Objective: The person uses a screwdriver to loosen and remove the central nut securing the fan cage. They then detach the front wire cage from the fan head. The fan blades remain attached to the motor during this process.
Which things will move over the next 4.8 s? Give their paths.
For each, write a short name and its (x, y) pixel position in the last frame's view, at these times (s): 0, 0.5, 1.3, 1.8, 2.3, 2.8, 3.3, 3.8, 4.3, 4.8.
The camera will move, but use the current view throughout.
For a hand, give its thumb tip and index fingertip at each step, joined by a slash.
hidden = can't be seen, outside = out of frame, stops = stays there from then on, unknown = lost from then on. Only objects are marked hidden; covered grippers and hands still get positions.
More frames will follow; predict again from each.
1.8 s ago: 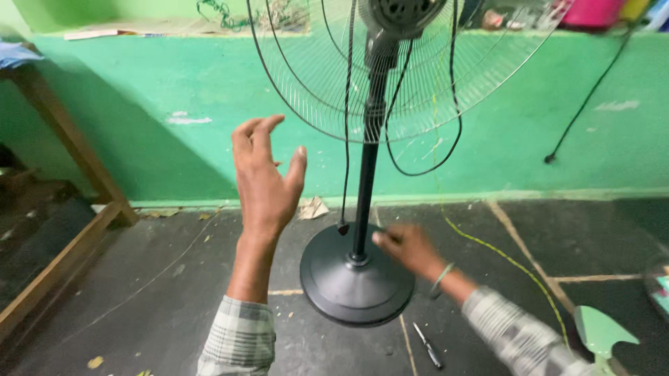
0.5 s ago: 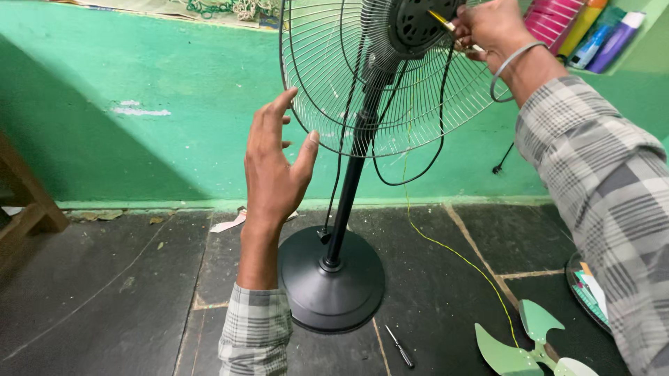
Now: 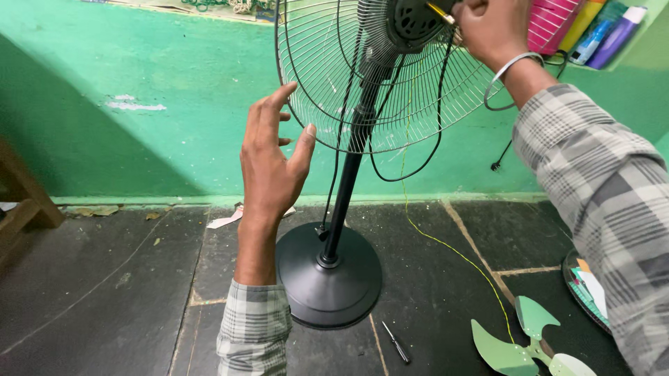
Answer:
right hand: (463, 5)/(474, 19) outside/(459, 13) (457, 5)/(458, 11) (456, 8)/(453, 17) (466, 15)/(470, 12) (458, 7)/(456, 18) outside/(455, 17) outside/(462, 18) outside/(460, 13) (452, 1)/(451, 18)

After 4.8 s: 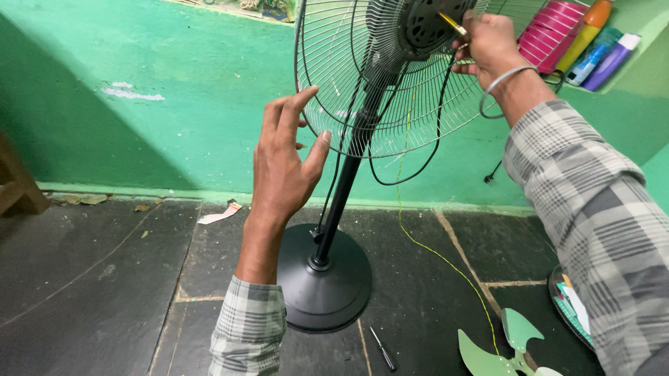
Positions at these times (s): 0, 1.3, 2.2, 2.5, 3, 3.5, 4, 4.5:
right hand: (464, 14)/(462, 30) (475, 11)/(468, 33) (473, 5)/(466, 33) (473, 9)/(465, 27) (469, 15)/(474, 19) (473, 28)/(478, 28) (473, 11)/(467, 28) (471, 24)/(479, 30)

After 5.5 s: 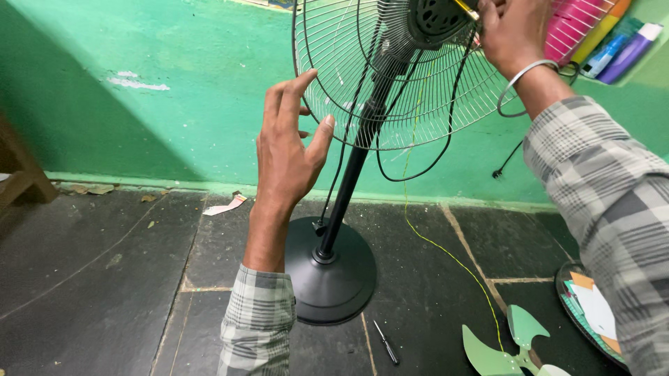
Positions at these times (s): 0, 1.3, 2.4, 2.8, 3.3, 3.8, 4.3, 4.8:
round wire fan cage: (434, 38) (409, 130) (409, 130) (409, 130) (409, 130) (409, 130) (425, 37) (431, 43)
small dark screw: hidden hidden hidden (368, 351) (361, 299) (393, 177) (419, 39) (420, 41)
left hand: (330, 120)/(312, 71) (322, 126)/(316, 129) (328, 161)/(330, 165) (314, 155)/(309, 163) (320, 120)/(314, 132) (322, 97)/(310, 97) (316, 99)/(285, 77) (325, 109)/(307, 87)
right hand: (483, 5)/(492, 12) (374, 240)/(377, 240) (361, 346)/(359, 347) (366, 346)/(363, 345) (359, 296)/(367, 299) (403, 186)/(392, 179) (417, 40)/(422, 56) (420, 40)/(426, 51)

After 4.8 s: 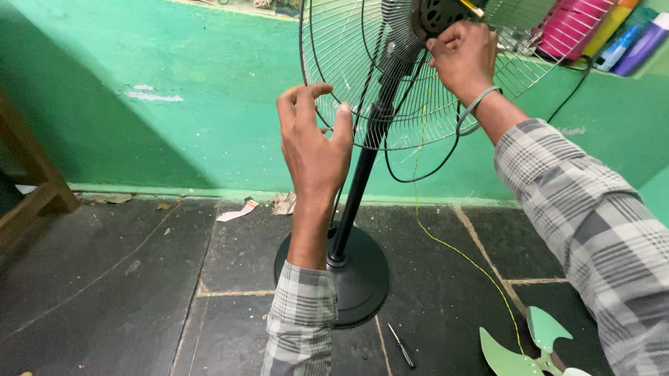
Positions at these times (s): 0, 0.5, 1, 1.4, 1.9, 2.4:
round wire fan cage: (441, 42) (442, 41) (441, 42) (436, 53) (426, 62) (423, 63)

